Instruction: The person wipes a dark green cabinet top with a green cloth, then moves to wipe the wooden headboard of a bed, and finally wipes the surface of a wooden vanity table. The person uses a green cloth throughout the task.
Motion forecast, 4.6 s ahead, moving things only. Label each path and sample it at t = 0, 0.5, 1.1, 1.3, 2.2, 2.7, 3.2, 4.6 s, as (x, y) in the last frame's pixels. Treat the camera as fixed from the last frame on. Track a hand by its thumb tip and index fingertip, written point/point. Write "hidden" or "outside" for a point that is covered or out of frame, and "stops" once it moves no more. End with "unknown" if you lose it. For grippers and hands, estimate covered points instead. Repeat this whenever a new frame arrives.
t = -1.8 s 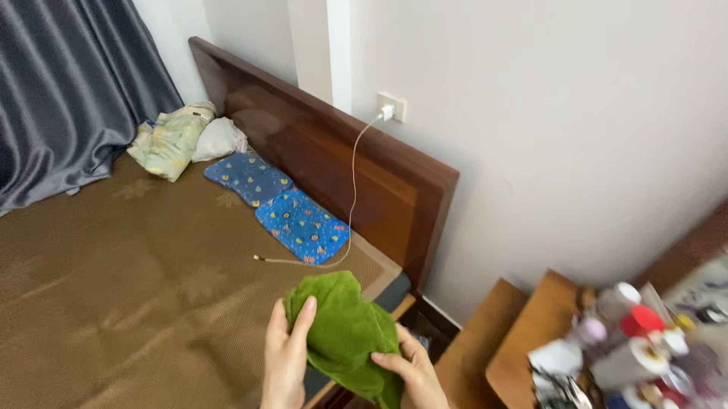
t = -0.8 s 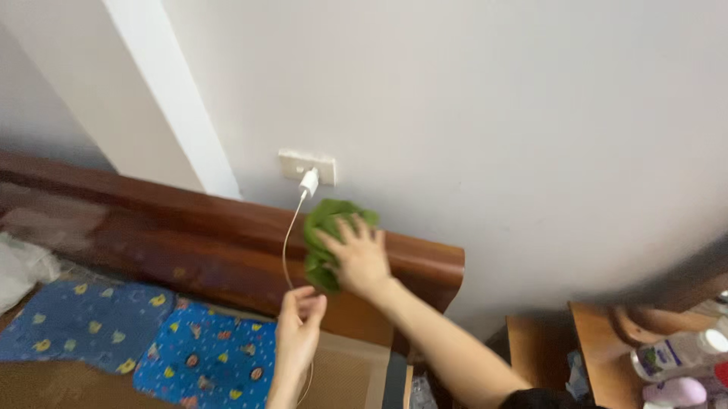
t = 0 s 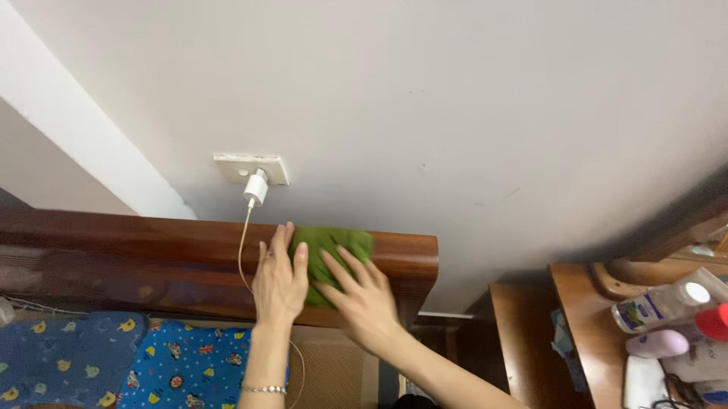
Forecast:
green cloth: (330, 256) (342, 240) (327, 236) (382, 251) (320, 243) (271, 216) (196, 225) (222, 250)
white charger with cable: (256, 189) (256, 189) (256, 189) (256, 189) (257, 195) (251, 175) (261, 189) (261, 189)
left hand: (302, 244)/(284, 222) (297, 243)/(294, 221) (294, 248)/(286, 225) (290, 245)/(286, 221) (266, 275)/(260, 284) (358, 280)/(362, 270) (172, 270)/(175, 266) (162, 228)/(148, 218)
right hand: (351, 301)/(328, 278) (350, 270)/(338, 237) (327, 283)/(316, 241) (383, 287)/(362, 249) (344, 279)/(314, 250) (298, 243)/(282, 213) (196, 252)/(195, 211) (222, 291)/(201, 260)

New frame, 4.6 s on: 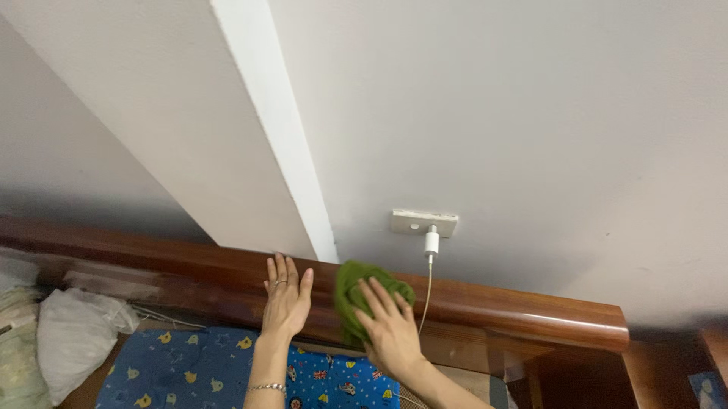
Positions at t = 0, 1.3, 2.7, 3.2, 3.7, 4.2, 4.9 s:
green cloth: (366, 295) (487, 309) (529, 321) (453, 247) (536, 255) (508, 300) (503, 301)
left hand: (309, 269)/(285, 255) (385, 290)/(374, 277) (407, 285)/(405, 279) (402, 281)/(404, 274) (403, 279)/(407, 276) (404, 279)/(411, 276) (420, 278)/(411, 278)
right hand: (367, 337)/(350, 305) (473, 331)/(484, 302) (516, 338)/(532, 324) (427, 238)/(408, 220) (534, 271)/(537, 248) (477, 313)/(486, 287) (486, 297)/(495, 276)

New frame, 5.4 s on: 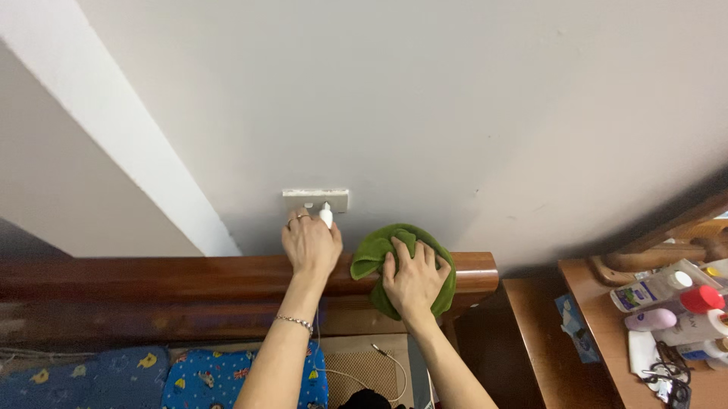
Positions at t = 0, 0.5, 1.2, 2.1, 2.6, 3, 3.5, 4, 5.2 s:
green cloth: (400, 261) (268, 280) (351, 271) (271, 263) (201, 280) (81, 318) (97, 278) (75, 279) (28, 273)
white charger with cable: (325, 217) (207, 322) (287, 371) (272, 368) stops
left hand: (332, 227)/(317, 232) (223, 320)/(222, 333) (278, 372)/(268, 373) (160, 268)/(129, 258) (110, 265)/(125, 256) (81, 330)/(68, 293) (94, 290)/(67, 267) (89, 290)/(55, 263) (52, 267)/(8, 257)
right hand: (390, 255)/(397, 237) (241, 307)/(231, 271) (322, 291)/(319, 251) (224, 316)/(190, 285) (158, 317)/(126, 283) (83, 290)/(103, 261) (170, 271)/(183, 250) (176, 268)/(192, 265) (187, 278)/(193, 265)

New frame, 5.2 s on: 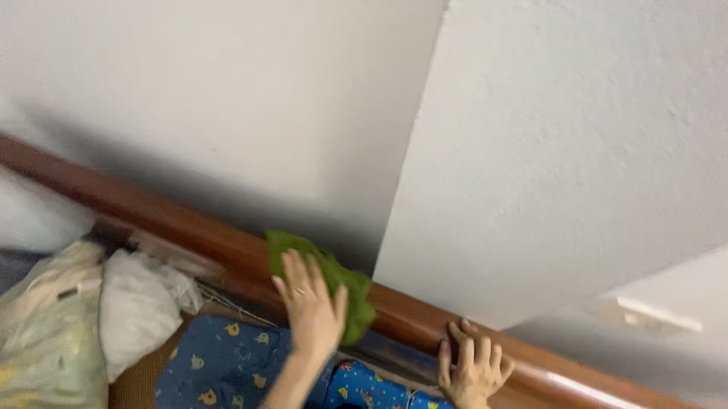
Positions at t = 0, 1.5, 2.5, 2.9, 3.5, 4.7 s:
green cloth: (324, 282) (571, 378) outside outside (569, 397) (548, 392)
left hand: (342, 282)/(313, 261) (370, 286)/(361, 248) (508, 395)/(544, 361) (509, 403)/(559, 366) (514, 407)/(558, 363) (514, 395)/(553, 349)
right hand: (446, 335)/(456, 324) (527, 362)/(542, 366) (585, 408)/outside (604, 369)/(612, 380) (521, 366)/(539, 371) (534, 376)/(551, 390)

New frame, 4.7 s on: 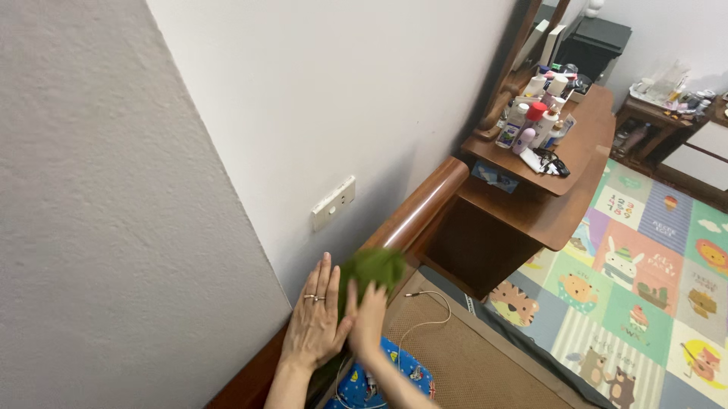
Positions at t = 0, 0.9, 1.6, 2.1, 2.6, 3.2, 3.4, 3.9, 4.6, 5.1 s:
green cloth: (369, 277) (381, 268) (463, 185) (372, 280) outside outside outside outside outside outside
left hand: (354, 311)/(334, 265) (365, 315)/(346, 269) (368, 320)/(344, 272) (337, 344)/(318, 313) outside outside outside outside outside outside
right hand: (354, 281)/(369, 273) (355, 276)/(369, 270) (460, 169)/(473, 174) (350, 317)/(354, 300) outside outside outside outside outside outside

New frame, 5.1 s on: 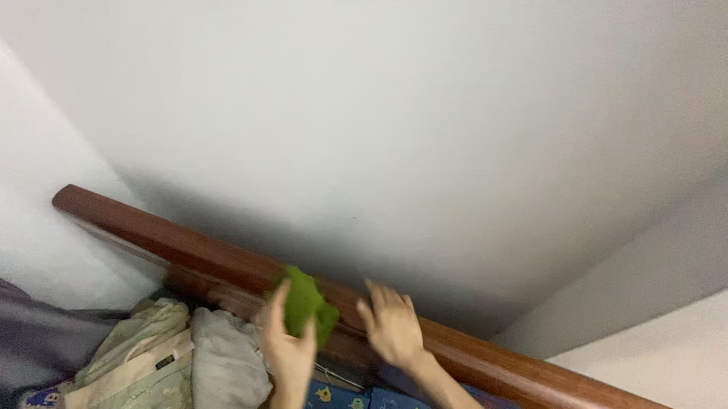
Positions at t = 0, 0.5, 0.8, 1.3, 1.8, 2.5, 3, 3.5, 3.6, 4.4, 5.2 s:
green cloth: (305, 303) (232, 255) (286, 284) (212, 256) (295, 276) (310, 288) (302, 283) (257, 273) (261, 284) (226, 253) (175, 255)
left hand: (319, 312)/(290, 278) (259, 271)/(233, 245) (306, 310)/(272, 277) (237, 269)/(196, 258) (312, 293)/(277, 258) (321, 306)/(284, 272) (322, 301)/(284, 271) (250, 270)/(219, 230) (251, 273)/(237, 224) (251, 249)/(236, 227) (193, 254)/(178, 240)
right hand: (358, 298)/(366, 275) (347, 303)/(355, 285) (343, 306)/(352, 285) (345, 306)/(353, 286) (345, 305)/(353, 285) (345, 305)/(351, 282) (344, 303)/(352, 280) (345, 303)/(354, 283) (345, 304)/(354, 283) (345, 303)/(354, 283) (344, 298)/(350, 283)

